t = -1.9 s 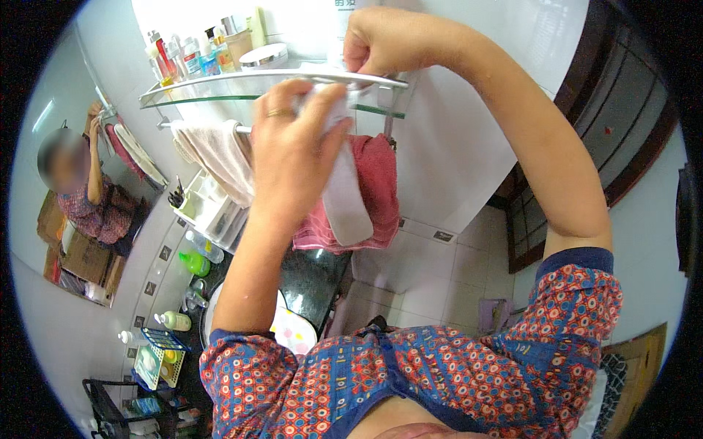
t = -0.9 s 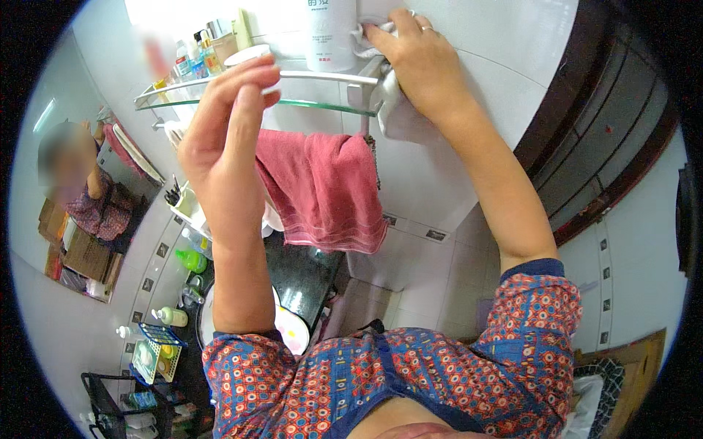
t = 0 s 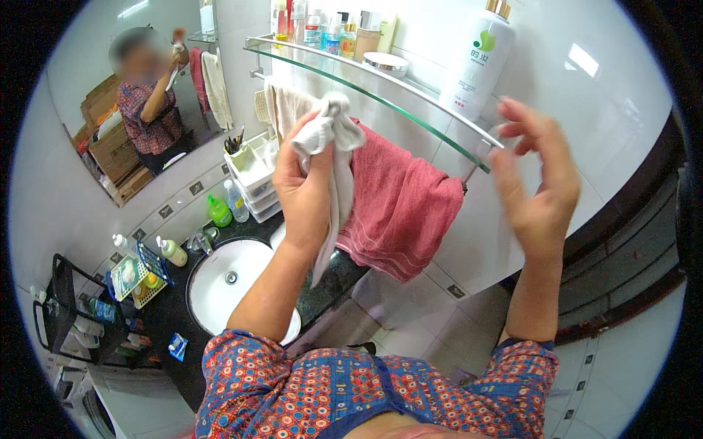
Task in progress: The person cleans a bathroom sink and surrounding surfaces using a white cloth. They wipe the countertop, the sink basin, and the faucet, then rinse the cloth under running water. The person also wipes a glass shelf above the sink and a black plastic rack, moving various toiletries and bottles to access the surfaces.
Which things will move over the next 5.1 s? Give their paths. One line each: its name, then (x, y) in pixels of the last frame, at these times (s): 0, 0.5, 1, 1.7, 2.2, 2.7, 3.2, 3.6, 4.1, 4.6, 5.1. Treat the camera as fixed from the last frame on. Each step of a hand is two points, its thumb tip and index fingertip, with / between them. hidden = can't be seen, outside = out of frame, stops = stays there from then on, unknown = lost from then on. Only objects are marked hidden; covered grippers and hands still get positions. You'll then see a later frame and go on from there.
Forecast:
white cloth: (333, 159) (307, 140) (258, 102) (250, 106) (264, 52) (279, 64) (256, 73) (261, 74) (269, 76) (269, 77) (263, 80)
left hand: (347, 146)/(333, 116) (323, 83)/(338, 68) (254, 60)/(263, 45) (256, 61)/(270, 48) (287, 30)/(271, 28) (323, 36)/(303, 27) (285, 30)/(282, 29) (278, 39)/(277, 38) (281, 41)/(291, 38) (291, 42)/(294, 40) (284, 33)/(278, 38)
right hand: (482, 152)/(499, 106) (447, 84)/(450, 73) (459, 93)/(460, 88) (466, 93)/(465, 91) (459, 96)/(459, 93) stops

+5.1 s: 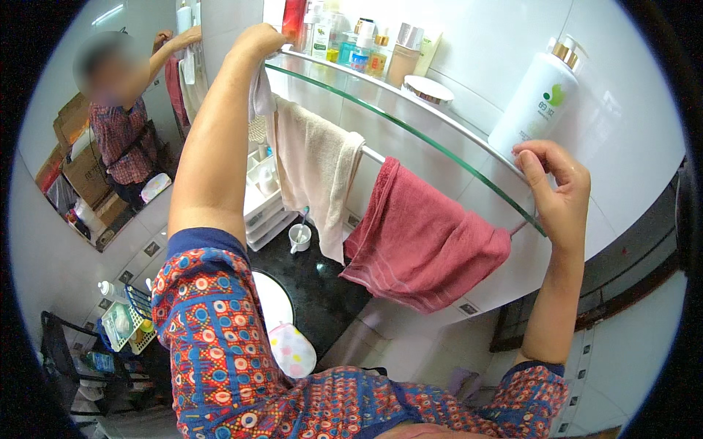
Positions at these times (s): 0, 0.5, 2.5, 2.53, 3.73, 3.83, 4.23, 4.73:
white cloth: (260, 93) (264, 74) (184, 52) (189, 58) (262, 116) (266, 118) (274, 192) (330, 360)
left hand: (287, 38)/(278, 43) (226, 32)/(233, 26) (210, 22)/(209, 24) (218, 10)/(215, 12) (278, 64)/(279, 55) (291, 68)/(295, 59) (247, 138)/(258, 132) (385, 389)/(394, 371)
right hand: (525, 152)/(522, 153) (523, 152)/(521, 154) (529, 155)/(525, 155) (529, 155)/(525, 155) (523, 161)/(520, 162) (524, 159)/(522, 161) (499, 239)/(509, 232) (319, 327)/(295, 337)

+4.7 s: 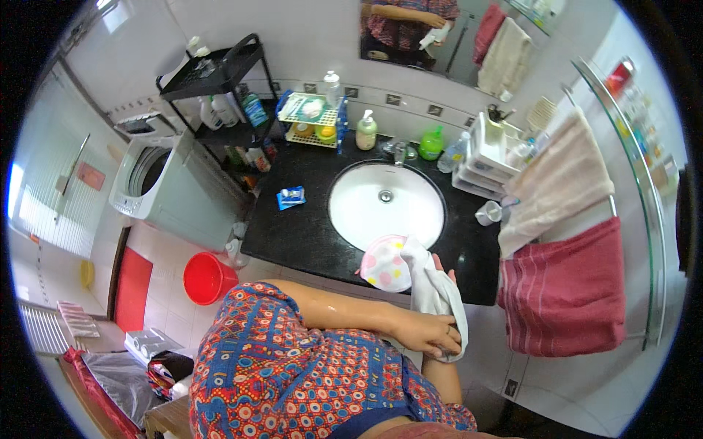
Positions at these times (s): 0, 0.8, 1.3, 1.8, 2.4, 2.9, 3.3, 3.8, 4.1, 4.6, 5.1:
white cloth: (437, 294) (273, 224) (271, 186) (248, 145) (223, 115) (271, 173) (286, 181) (288, 189) (284, 197) (294, 238) (311, 272)
small glass vase with white flowers: (204, 66) (204, 66) (204, 66) (219, 65) (221, 92) (266, 146) (289, 154) (275, 162) (282, 170) (273, 207) (302, 227)
left hand: (438, 356)/(460, 352) (264, 223)/(279, 211) (215, 119)/(216, 125) (217, 69)/(212, 65) (221, 106)/(224, 81) (268, 158)/(281, 136) (286, 159)/(296, 142) (285, 178)/(293, 160) (289, 175)/(301, 160) (279, 221)/(295, 209) (307, 239)/(316, 223)
right hand: (456, 269)/(433, 255) (287, 179)/(282, 185) (288, 168)/(286, 165) (261, 130)/(268, 125) (230, 89)/(244, 81) (295, 139)/(295, 134) (313, 160)/(318, 155) (307, 160)/(316, 156) (317, 172)/(319, 166) (312, 201)/(307, 199) (335, 256)/(326, 255)

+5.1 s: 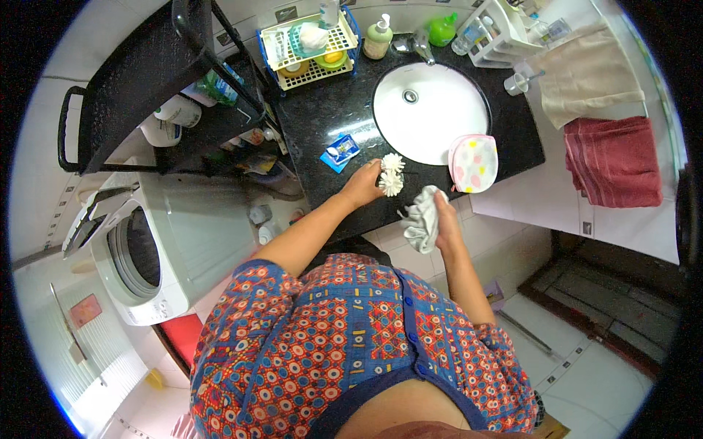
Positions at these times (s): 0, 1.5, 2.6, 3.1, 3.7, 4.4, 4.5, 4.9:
white cloth: (422, 219) (152, 46) (198, 28) (130, 108) (167, 41) (89, 79) (90, 78) (76, 117)
small glass vase with white flowers: (388, 182) (364, 175) stops
left hand: (386, 188)/(385, 166) (174, 49)/(177, 34) (212, 60)/(227, 47) (114, 130)/(117, 125) (173, 61)/(191, 40) (83, 81)/(80, 70) (83, 78)/(80, 70) (74, 126)/(68, 110)
right hand: (437, 191)/(423, 194) outside outside outside outside outside outside outside

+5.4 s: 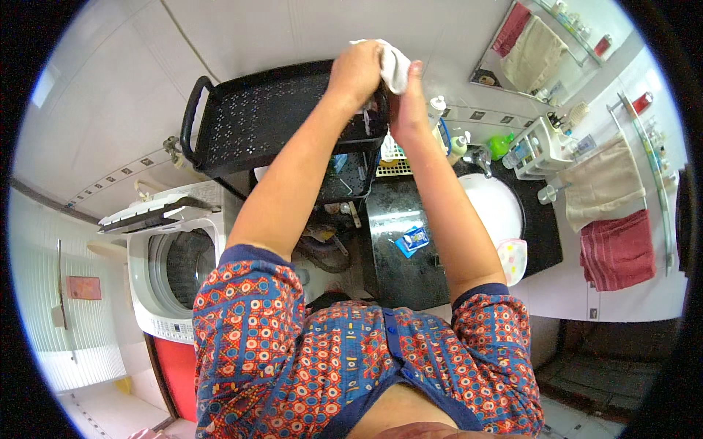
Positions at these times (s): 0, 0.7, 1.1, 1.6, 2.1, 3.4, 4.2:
white cloth: (390, 66) (306, 84) (296, 124) (276, 152) (224, 165) (410, 279) (359, 266)
small glass vase with white flowers: (440, 262) (440, 262) (440, 262) (440, 262) (440, 262) (435, 263) (289, 89)
left hand: (380, 49)/(380, 49) (293, 55)/(292, 62) (292, 108)/(289, 101) (272, 161)/(291, 143) (222, 176)/(210, 157) (405, 284)/(401, 274) (363, 267)/(356, 258)
right hand: (422, 61)/(379, 55) (378, 69)/(365, 73) (376, 66)/(364, 66) (378, 67)/(368, 70) (377, 65)/(368, 71) (434, 259)/(445, 253) (294, 103)/(294, 74)

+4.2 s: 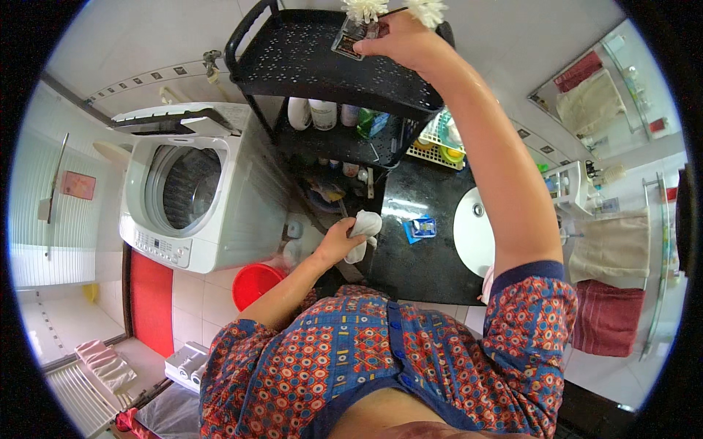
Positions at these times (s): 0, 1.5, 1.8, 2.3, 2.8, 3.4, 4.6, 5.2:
white cloth: (364, 233) (446, 263) stops
small glass vase with white flowers: (356, 35) (335, 43) stops
green bottle with blue label: (373, 124) (373, 124) (380, 118) (377, 118) (352, 186) (403, 234) (459, 204) (457, 197)
light blue packet: (411, 233) (411, 233) (409, 231) (420, 205) (418, 214) (439, 186) (442, 180) (442, 180)
dark blue packet: (423, 227) (423, 227) (425, 223) hidden hidden hidden (426, 200) (426, 200)
left hand: (365, 237)/(360, 226) (372, 126)/(353, 101) (380, 121)/(360, 96) (375, 117)/(357, 97) (339, 198)/(322, 169) (388, 249)/(390, 223) (378, 153)/(378, 146) (365, 141)/(361, 139)
right hand: (357, 49)/(365, 22) (427, 270)/(439, 248) (415, 233)/(409, 215) (426, 214)/(429, 191) (426, 210)/(423, 200) (437, 195)/(444, 175) (447, 213)/(466, 211) (440, 253)/(454, 248)

